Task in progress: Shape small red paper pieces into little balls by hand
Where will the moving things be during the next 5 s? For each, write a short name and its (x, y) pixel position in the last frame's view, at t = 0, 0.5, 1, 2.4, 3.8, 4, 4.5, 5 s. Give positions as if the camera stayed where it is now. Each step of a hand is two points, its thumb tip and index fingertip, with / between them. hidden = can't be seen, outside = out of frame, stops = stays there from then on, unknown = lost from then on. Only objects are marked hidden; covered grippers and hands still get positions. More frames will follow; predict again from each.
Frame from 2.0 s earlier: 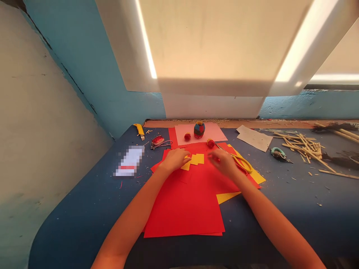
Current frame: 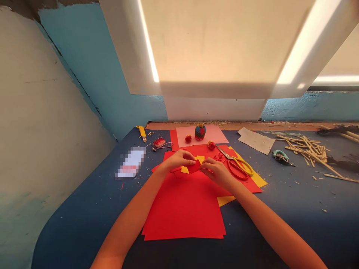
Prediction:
small red paper square: (194, 167) (196, 167) (202, 161) (204, 164) (205, 164) (204, 165) (207, 161) (207, 161)
left hand: (196, 163)/(195, 164) (199, 166)/(198, 167) (202, 162)/(202, 164) (205, 169)/(204, 169) (205, 164)/(205, 167) (205, 164)/(205, 166) (206, 161)/(207, 162) (205, 162)/(208, 162)
right hand: (201, 170)/(198, 171) (203, 167)/(200, 168) (204, 161)/(202, 161) (207, 159)/(209, 162) (204, 164)/(205, 166) (204, 164)/(206, 166) (209, 160)/(209, 162) (209, 162)/(209, 163)

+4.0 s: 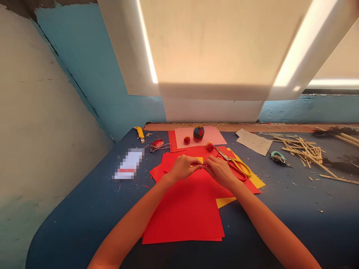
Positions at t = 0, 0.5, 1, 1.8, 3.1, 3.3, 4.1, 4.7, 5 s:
small red paper square: (203, 166) (206, 163) (206, 163) (202, 159) (202, 163) (202, 163) (201, 164) (202, 169) (202, 171)
left hand: (203, 165)/(204, 167) (205, 162)/(206, 164) (203, 164)/(207, 164) (200, 156)/(198, 160) (201, 163)/(203, 165) (200, 163)/(202, 165) (201, 162)/(201, 166) (200, 169)/(200, 173) (202, 168)/(200, 172)
right hand: (203, 165)/(204, 167) (208, 162)/(208, 163) (208, 164)/(208, 164) (204, 164)/(206, 158) (206, 163)/(204, 164) (207, 164)/(202, 162) (205, 166)/(201, 164) (203, 167)/(206, 167) (204, 165)/(206, 160)

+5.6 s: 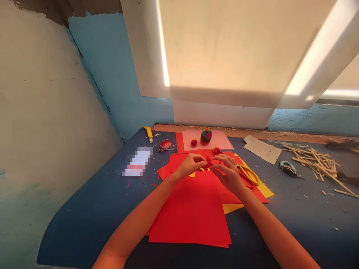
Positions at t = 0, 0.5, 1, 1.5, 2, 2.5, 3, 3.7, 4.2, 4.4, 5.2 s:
small red paper square: (209, 163) (211, 163) (212, 161) (212, 162) (213, 164) (214, 165) (212, 169) (212, 169) (212, 171) (212, 170) (210, 160)
left hand: (208, 164)/(208, 166) (211, 166)/(211, 170) (211, 165)/(212, 166) (210, 166)/(212, 168) (212, 163)/(212, 167) (212, 166)/(211, 169) (209, 167)/(210, 171) (209, 166)/(212, 172) (210, 170)/(210, 173) (209, 168)/(210, 171) (209, 157)/(211, 160)
right hand: (213, 169)/(210, 169) (213, 164)/(213, 166) (215, 162)/(217, 164) (214, 164)/(214, 156) (216, 166)/(213, 170) (212, 168)/(214, 163) (213, 168)/(212, 169) (214, 166)/(212, 170) (214, 169)/(214, 172) (214, 169)/(213, 170) (213, 166)/(209, 159)

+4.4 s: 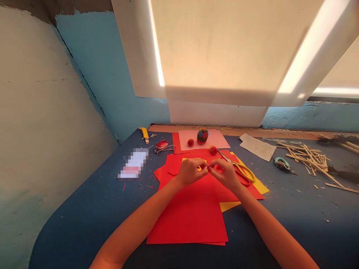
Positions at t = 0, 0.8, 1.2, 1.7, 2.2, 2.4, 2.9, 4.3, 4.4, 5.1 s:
small red paper square: (209, 169) (206, 160) (208, 162) (208, 163) (208, 166) (208, 162) (208, 165) (208, 163) (208, 163) (207, 166)
left hand: (205, 168)/(207, 170) (205, 157)/(207, 160) (205, 163)/(207, 165) (210, 166)/(209, 166) (211, 167)/(209, 168) (210, 164)/(209, 166) (208, 161)/(208, 166) (207, 162)/(207, 165) (207, 162)/(208, 165) (205, 166)/(206, 169)
right hand: (211, 168)/(210, 169) (209, 165)/(205, 158) (211, 162)/(210, 163) (210, 163)/(208, 165) (211, 163)/(210, 166) (211, 162)/(209, 165) (211, 164)/(210, 165) (209, 166)/(208, 164) (208, 165)/(208, 163) (209, 166)/(207, 166)

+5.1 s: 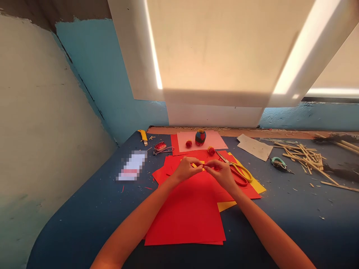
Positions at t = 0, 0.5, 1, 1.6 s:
left hand: (202, 166)/(204, 170) (201, 160)/(203, 165) (206, 164)/(207, 161) (205, 163)/(207, 163)
right hand: (206, 167)/(205, 167) (205, 168)/(199, 163) (208, 164)/(210, 161) (209, 163)/(207, 162)

